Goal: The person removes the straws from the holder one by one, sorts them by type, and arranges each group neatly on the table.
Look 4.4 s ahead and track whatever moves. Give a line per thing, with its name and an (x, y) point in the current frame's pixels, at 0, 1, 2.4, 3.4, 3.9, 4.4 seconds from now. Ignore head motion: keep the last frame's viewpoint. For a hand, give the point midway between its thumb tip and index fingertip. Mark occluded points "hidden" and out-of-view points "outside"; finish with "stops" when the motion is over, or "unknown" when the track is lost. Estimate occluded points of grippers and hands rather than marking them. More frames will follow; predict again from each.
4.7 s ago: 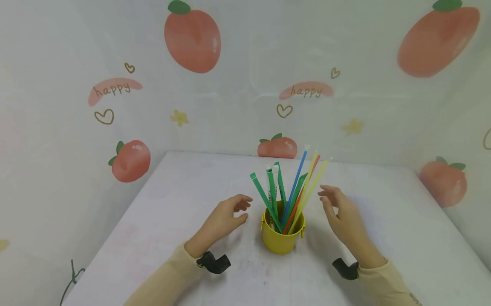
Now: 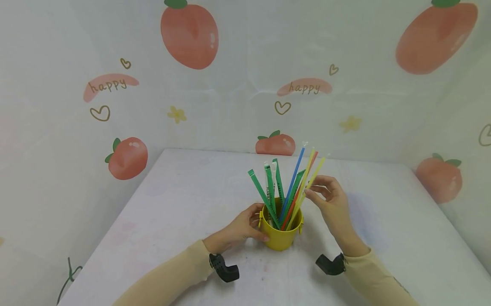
yellow straw: (307, 192) (307, 192) hidden (322, 180) (362, 156) (361, 154)

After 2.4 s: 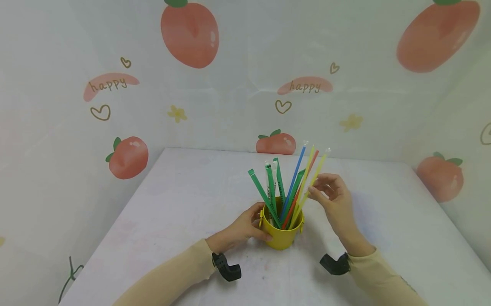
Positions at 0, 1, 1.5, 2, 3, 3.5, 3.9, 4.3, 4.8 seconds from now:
yellow straw: hidden (323, 179) (363, 155) (362, 153) (317, 206) (311, 214) stops

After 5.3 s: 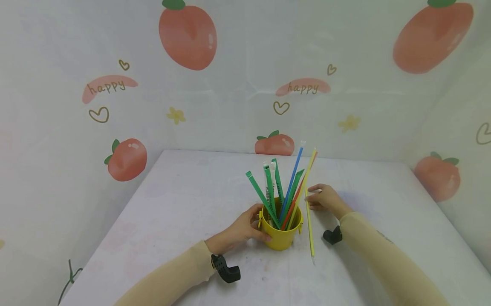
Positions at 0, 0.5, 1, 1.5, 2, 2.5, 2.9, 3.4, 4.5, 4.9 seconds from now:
right hand: (306, 195) (306, 195) (306, 195) (306, 195) (306, 196) (306, 196) (306, 189) (318, 167) (306, 184) (302, 186)

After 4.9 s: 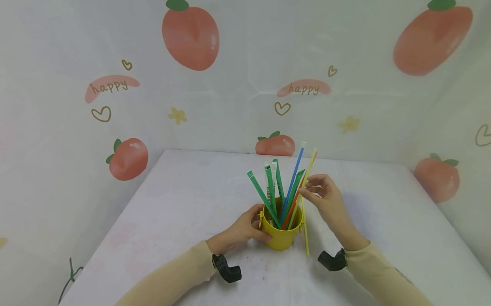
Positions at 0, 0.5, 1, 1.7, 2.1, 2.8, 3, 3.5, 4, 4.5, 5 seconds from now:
yellow straw: (302, 190) (301, 190) (302, 190) (309, 183) (324, 176) (360, 157) (361, 157) (343, 173) (323, 192) (315, 205) (312, 211)
right hand: (303, 186) (301, 188) (301, 189) (310, 181) (329, 168) (371, 147) (369, 146) (348, 158) (324, 175) (315, 188) (310, 195)

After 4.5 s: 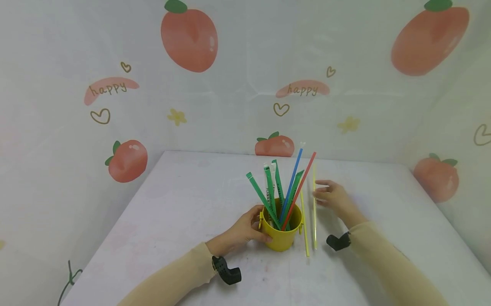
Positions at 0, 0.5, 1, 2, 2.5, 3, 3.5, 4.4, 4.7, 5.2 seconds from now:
yellow straw: (315, 206) (311, 212) stops
right hand: (314, 188) (310, 195) (308, 197) (307, 197) (307, 198) (307, 198) (308, 198) (314, 185) (318, 172) (324, 157)

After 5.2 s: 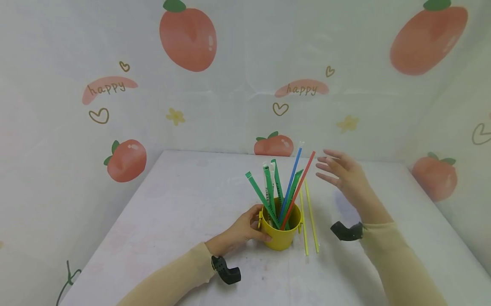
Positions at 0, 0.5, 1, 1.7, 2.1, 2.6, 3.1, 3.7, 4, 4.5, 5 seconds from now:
red straw: (298, 191) (298, 191) (298, 191) (298, 191) (298, 191) (299, 190) (302, 187) (316, 174) (332, 162) (349, 158) (344, 170)
right hand: (323, 156) (314, 162) (304, 173) (300, 183) (299, 186) (299, 186) (304, 180) (322, 165) (340, 152) (361, 142) (354, 150)

